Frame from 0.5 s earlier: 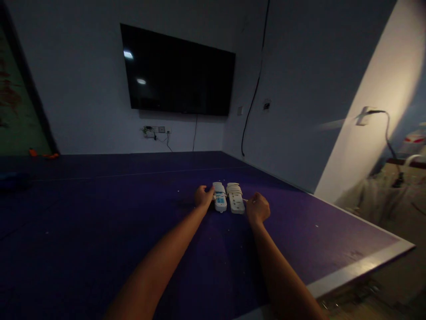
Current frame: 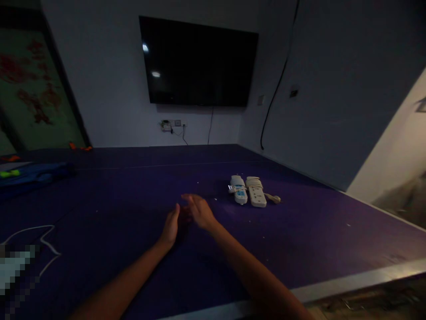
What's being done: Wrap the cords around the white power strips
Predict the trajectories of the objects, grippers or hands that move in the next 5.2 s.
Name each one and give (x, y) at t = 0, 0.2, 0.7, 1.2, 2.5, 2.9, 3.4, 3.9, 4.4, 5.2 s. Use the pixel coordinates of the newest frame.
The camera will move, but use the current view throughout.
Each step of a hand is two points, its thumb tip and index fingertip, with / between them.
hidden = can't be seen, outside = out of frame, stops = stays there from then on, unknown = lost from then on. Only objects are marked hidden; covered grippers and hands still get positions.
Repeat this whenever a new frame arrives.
left hand: (180, 203)/(190, 209) (171, 202)/(182, 214) (171, 203)/(182, 211) (179, 204)/(185, 213) (187, 212)/(186, 218) (187, 212)/(186, 220) (188, 213)/(185, 220) (188, 213)/(185, 222) (189, 213)/(186, 219) (187, 212)/(187, 217)
right hand: (191, 196)/(181, 197) (180, 210)/(171, 210) (203, 195)/(184, 209) (206, 194)/(183, 211) (202, 196)/(186, 213) (201, 196)/(186, 213) (199, 197)/(185, 213) (199, 198)/(184, 214) (199, 197)/(185, 214) (201, 194)/(186, 209)

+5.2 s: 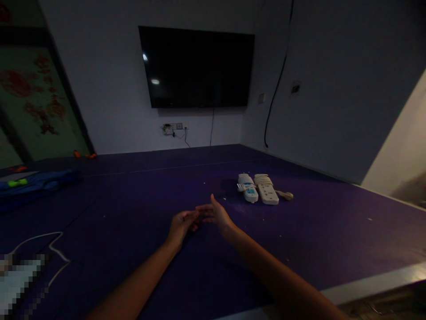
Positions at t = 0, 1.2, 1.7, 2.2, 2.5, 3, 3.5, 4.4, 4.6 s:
left hand: (199, 212)/(198, 218) (201, 214)/(200, 220) (200, 213)/(202, 216) (204, 216)/(201, 219) (202, 216)/(200, 222) (203, 216)/(200, 221) (201, 214)/(200, 223) (178, 147)/(179, 153) (156, 137)/(159, 144)
right hand: (212, 193)/(197, 210) (213, 192)/(197, 210) (209, 194)/(197, 215) (209, 194)/(196, 214) (209, 195)/(195, 215) (208, 195)/(195, 215) (206, 196)/(198, 218) (243, 163)/(244, 162) (241, 173)/(247, 172)

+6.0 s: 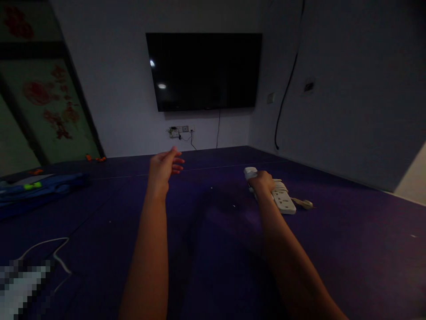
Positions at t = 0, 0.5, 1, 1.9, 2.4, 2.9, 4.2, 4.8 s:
white power strip with blue sockets: (254, 181) (202, 143) (189, 156) (191, 156) (197, 159) (192, 164) (200, 157) (189, 157)
left hand: (178, 148)/(181, 155) (203, 145)/(213, 149) (191, 146)/(195, 151) (190, 146)/(196, 151) (190, 143)/(199, 156) (189, 151)/(194, 155) (198, 154)/(196, 157) (197, 147)/(194, 154)
right hand: (251, 181)/(255, 176) (201, 153)/(209, 137) (198, 167)/(187, 146) (203, 165)/(191, 148) (201, 163)/(202, 155) (208, 157)/(211, 148) (201, 160)/(202, 162) (193, 164)/(190, 160)

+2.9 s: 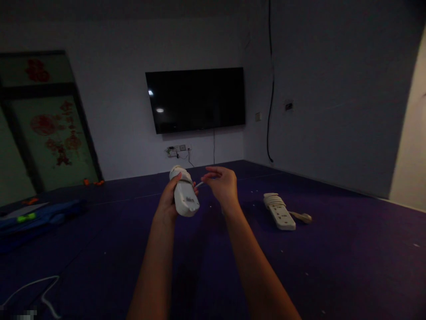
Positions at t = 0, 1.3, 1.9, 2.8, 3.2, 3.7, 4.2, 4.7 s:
white power strip with blue sockets: (184, 189) (192, 183) (182, 182) (179, 188) (184, 189) (183, 188) (186, 191) (195, 179)
left hand: (183, 174)/(189, 177) (191, 178)/(190, 179) (190, 171)/(188, 176) (170, 174)/(188, 174) (176, 174)/(193, 176) (175, 174)/(195, 170) (181, 180)/(194, 168) (188, 171)/(195, 176)
right hand: (202, 178)/(204, 169) (195, 182)/(196, 184) (187, 187)/(185, 182) (211, 188)/(205, 192) (213, 195)/(205, 195) (197, 187)/(193, 183) (196, 194)/(189, 176) (197, 179)/(205, 166)

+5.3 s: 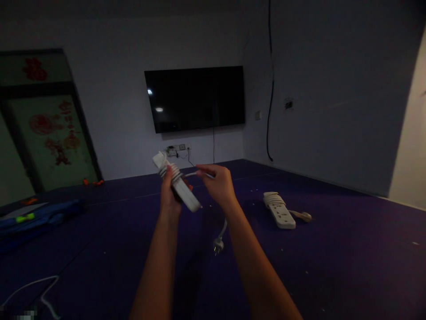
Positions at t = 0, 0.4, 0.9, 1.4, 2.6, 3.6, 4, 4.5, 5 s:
white power strip with blue sockets: (177, 181) (173, 187) (185, 188) (185, 189) (194, 187) (197, 199) (196, 199) (196, 199) (195, 196)
left hand: (169, 165)/(180, 174) (156, 167)/(189, 170) (169, 168)/(201, 175) (173, 168)/(201, 173) (197, 175)/(198, 176) (202, 187)/(202, 188) (201, 187)/(200, 187) (202, 188)/(202, 189) (200, 184)/(202, 188)
right hand: (197, 174)/(193, 167) (215, 167)/(215, 162) (220, 172)/(219, 168) (195, 177)/(194, 168) (196, 186)/(197, 171) (211, 204)/(207, 196) (211, 205)/(207, 196) (211, 205)/(208, 196) (204, 185)/(208, 190)

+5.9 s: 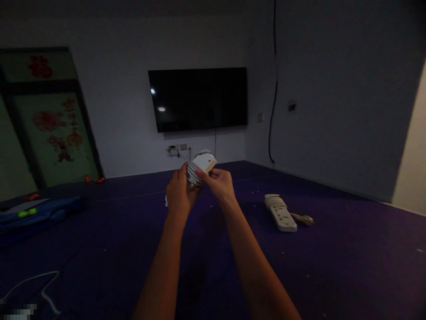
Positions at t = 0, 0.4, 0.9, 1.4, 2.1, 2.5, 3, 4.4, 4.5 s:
white power strip with blue sockets: (192, 175) (173, 176) (172, 176) (176, 178) (182, 182) (186, 184) (189, 185) (205, 168) (205, 167)
left hand: (204, 185)/(188, 163) (171, 167)/(182, 170) (162, 168)/(183, 165) (171, 169)/(188, 172) (179, 173)/(190, 174) (182, 173)/(195, 172) (188, 174)/(193, 173) (194, 170)/(193, 171) (205, 183)/(190, 164)
right hand: (195, 171)/(197, 172) (207, 166)/(206, 168) (211, 173)/(202, 182) (212, 174)/(201, 178) (193, 170)/(187, 182) (192, 174)/(191, 185) (192, 179)/(195, 185) (212, 162)/(211, 172) (210, 163)/(209, 172)

